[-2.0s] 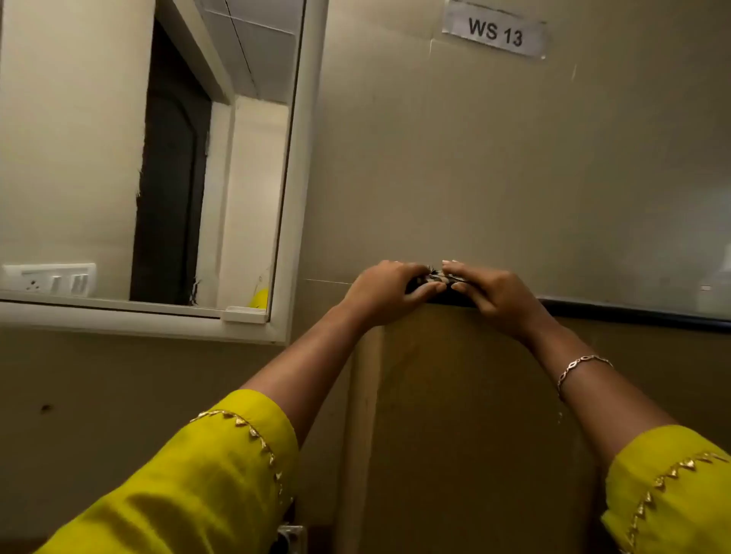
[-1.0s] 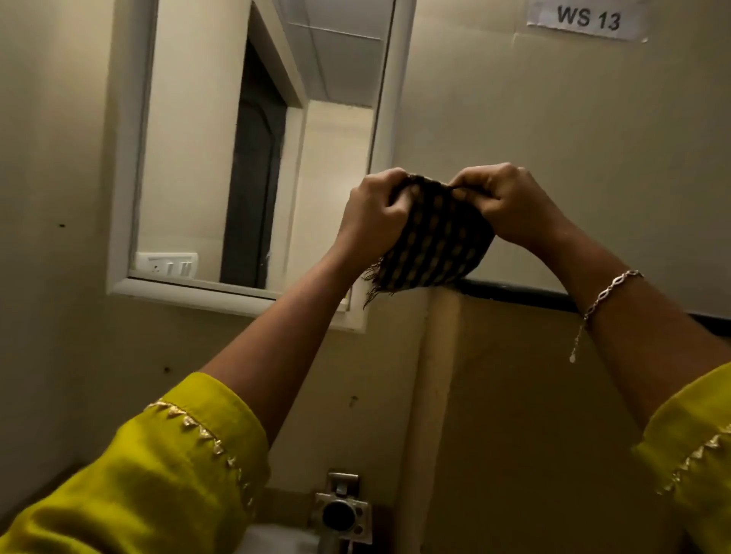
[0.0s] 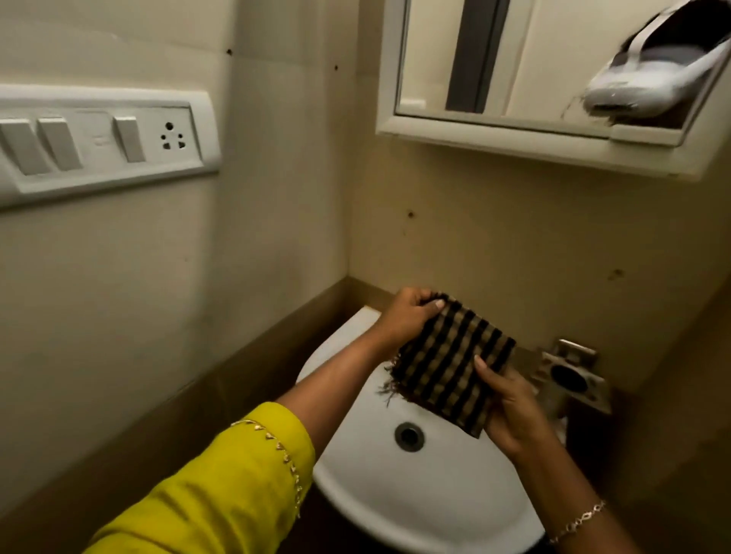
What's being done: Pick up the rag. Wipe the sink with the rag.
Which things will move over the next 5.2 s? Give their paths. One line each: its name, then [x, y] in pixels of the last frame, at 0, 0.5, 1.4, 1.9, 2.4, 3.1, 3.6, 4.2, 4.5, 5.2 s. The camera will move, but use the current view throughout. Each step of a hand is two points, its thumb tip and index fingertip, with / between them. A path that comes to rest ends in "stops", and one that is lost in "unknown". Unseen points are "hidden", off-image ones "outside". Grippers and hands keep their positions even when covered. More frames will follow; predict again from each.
black and tan checked rag: [449, 363] [410, 409] [389, 310] [401, 350] [417, 348] [399, 336] [377, 319] [336, 346] [331, 351] [402, 348]
left hand: [439, 300]/[449, 311] [344, 388]/[336, 367] [323, 407]/[305, 364] [323, 402]/[306, 361] [320, 398]/[304, 357] [322, 399]/[306, 358] [321, 399]/[306, 358] [323, 398]/[301, 358] [322, 397]/[298, 359] [321, 401]/[297, 364]
right hand: [473, 361]/[463, 343] [413, 403]/[411, 395] [392, 323]/[392, 305] [402, 385]/[402, 349] [394, 379]/[413, 357] [369, 343]/[387, 342] [347, 321]/[360, 308] [306, 357]/[310, 356] [303, 364]/[300, 362] [378, 354]/[388, 331]

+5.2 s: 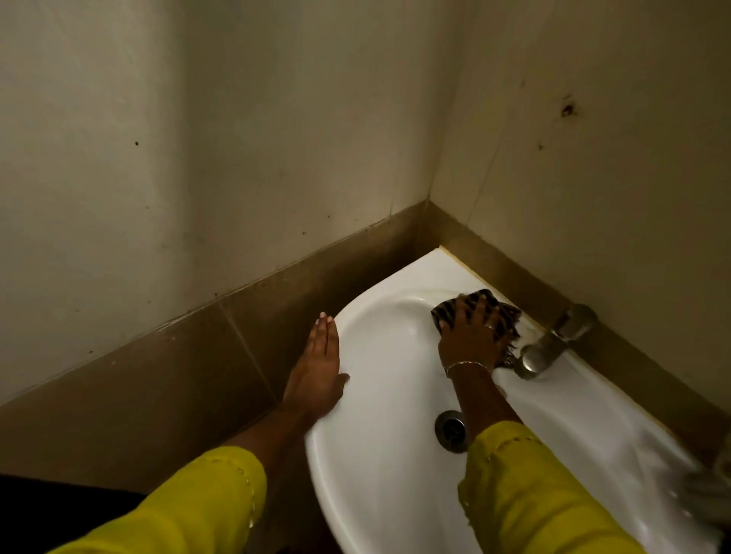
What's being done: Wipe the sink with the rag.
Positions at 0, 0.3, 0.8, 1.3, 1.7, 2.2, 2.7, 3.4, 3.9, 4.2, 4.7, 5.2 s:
black and tan checked rag: [477, 322] [494, 337] [411, 297] [354, 324] [340, 343] [323, 387] [344, 459] outside outside outside outside outside
left hand: [349, 366]/[328, 312] [343, 361]/[325, 311] [345, 349]/[328, 311] [317, 338]/[309, 321] [296, 344]/[312, 344] [316, 367]/[324, 360] [338, 421]/[320, 391] outside/[430, 487] outside outside outside outside
right hand: [441, 321]/[463, 293] [453, 343]/[480, 318] [374, 293]/[389, 269] [314, 329]/[320, 324] [298, 348]/[307, 344] [308, 383]/[331, 346] [307, 538]/[321, 473] outside outside outside outside/[629, 532] outside/[644, 547]

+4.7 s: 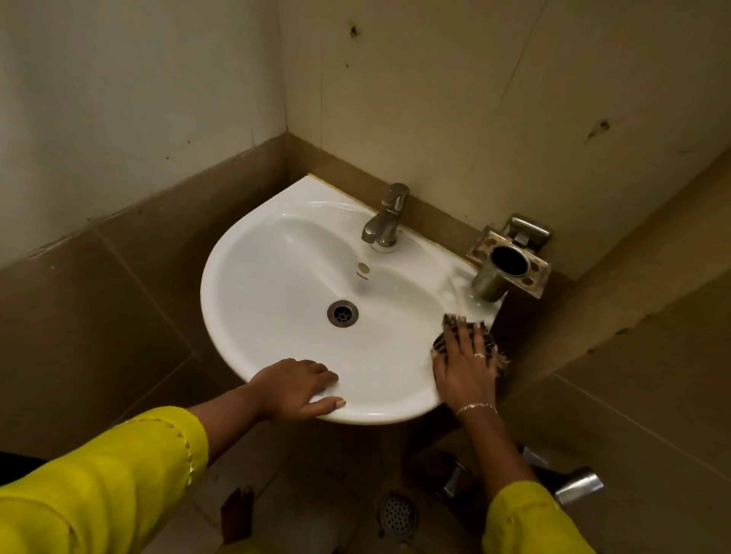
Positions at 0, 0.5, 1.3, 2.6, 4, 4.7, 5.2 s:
black and tan checked rag: [468, 346] [470, 341] [481, 294] [414, 262] [392, 385] [265, 348] [239, 264]
left hand: [339, 401]/[340, 372] [340, 401]/[339, 376] [342, 399]/[338, 377] [342, 399]/[329, 384] [322, 344]/[320, 325] [222, 270]/[220, 260] [214, 263]/[210, 257]
right hand: [435, 350]/[445, 322] [440, 353]/[453, 327] [436, 291]/[465, 272] [389, 282]/[382, 250] [368, 384]/[358, 372] [244, 362]/[244, 330] [219, 289]/[220, 258]

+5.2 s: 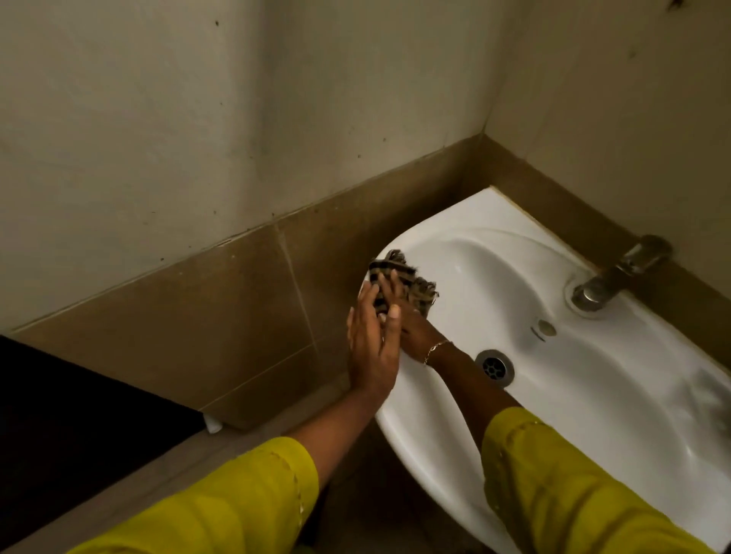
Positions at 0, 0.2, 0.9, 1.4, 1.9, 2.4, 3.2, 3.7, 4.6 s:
black and tan checked rag: [400, 288] [423, 264] [467, 293] [408, 308] [415, 406] [541, 511] [579, 353] [585, 369] [456, 443]
left hand: [396, 304]/[377, 280] [400, 306]/[380, 282] [401, 306]/[383, 285] [408, 307]/[385, 287] [402, 308]/[383, 292] [412, 337]/[397, 300] [423, 340]/[401, 315] [420, 340]/[400, 315] [411, 332]/[403, 308]
right hand: [374, 312]/[379, 275] [395, 284]/[406, 249] [438, 311]/[457, 277] [393, 314]/[390, 288] [404, 414]/[387, 381] [527, 516]/[494, 474] [617, 389]/[571, 361] [630, 421]/[583, 384] [455, 465]/[434, 420]

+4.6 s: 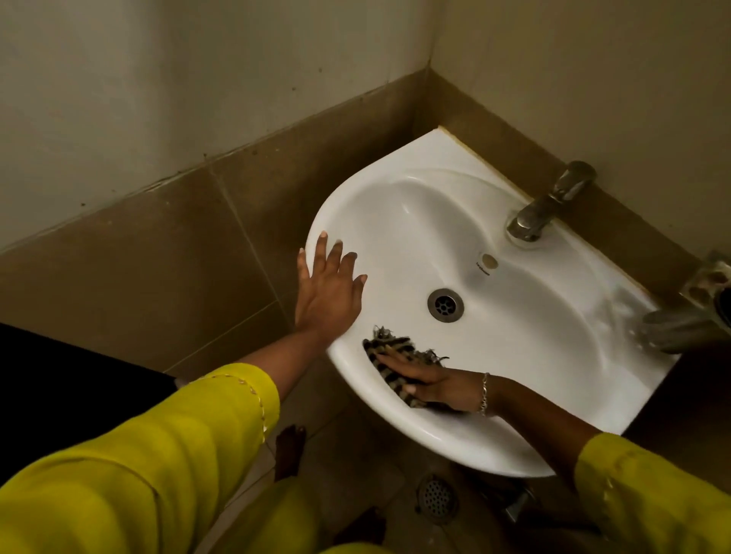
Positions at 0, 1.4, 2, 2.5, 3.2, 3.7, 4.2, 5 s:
black and tan checked rag: [405, 370] [400, 240] [370, 323] [488, 402] [510, 282] [514, 342] [397, 329] [435, 235]
right hand: [404, 388]/[385, 352] [381, 258]/[388, 221] [354, 337]/[348, 298] [479, 410]/[451, 384] [523, 308]/[500, 290] [497, 363]/[472, 327] [378, 343]/[371, 314] [424, 248]/[419, 220]

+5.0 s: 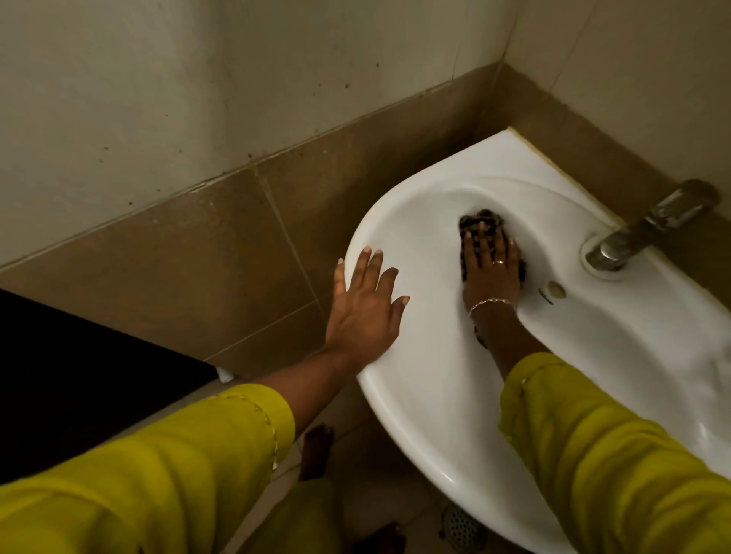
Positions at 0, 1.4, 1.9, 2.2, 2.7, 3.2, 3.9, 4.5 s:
black and tan checked rag: [490, 251] [584, 338] [527, 284] [489, 289] [488, 363] [556, 351] [596, 338] [589, 307]
right hand: [476, 265]/[473, 233] [578, 343]/[551, 315] [505, 293]/[500, 255] [475, 310]/[467, 268] [490, 373]/[459, 334] [539, 362]/[532, 352] [609, 368]/[572, 332] [578, 363]/[582, 322]

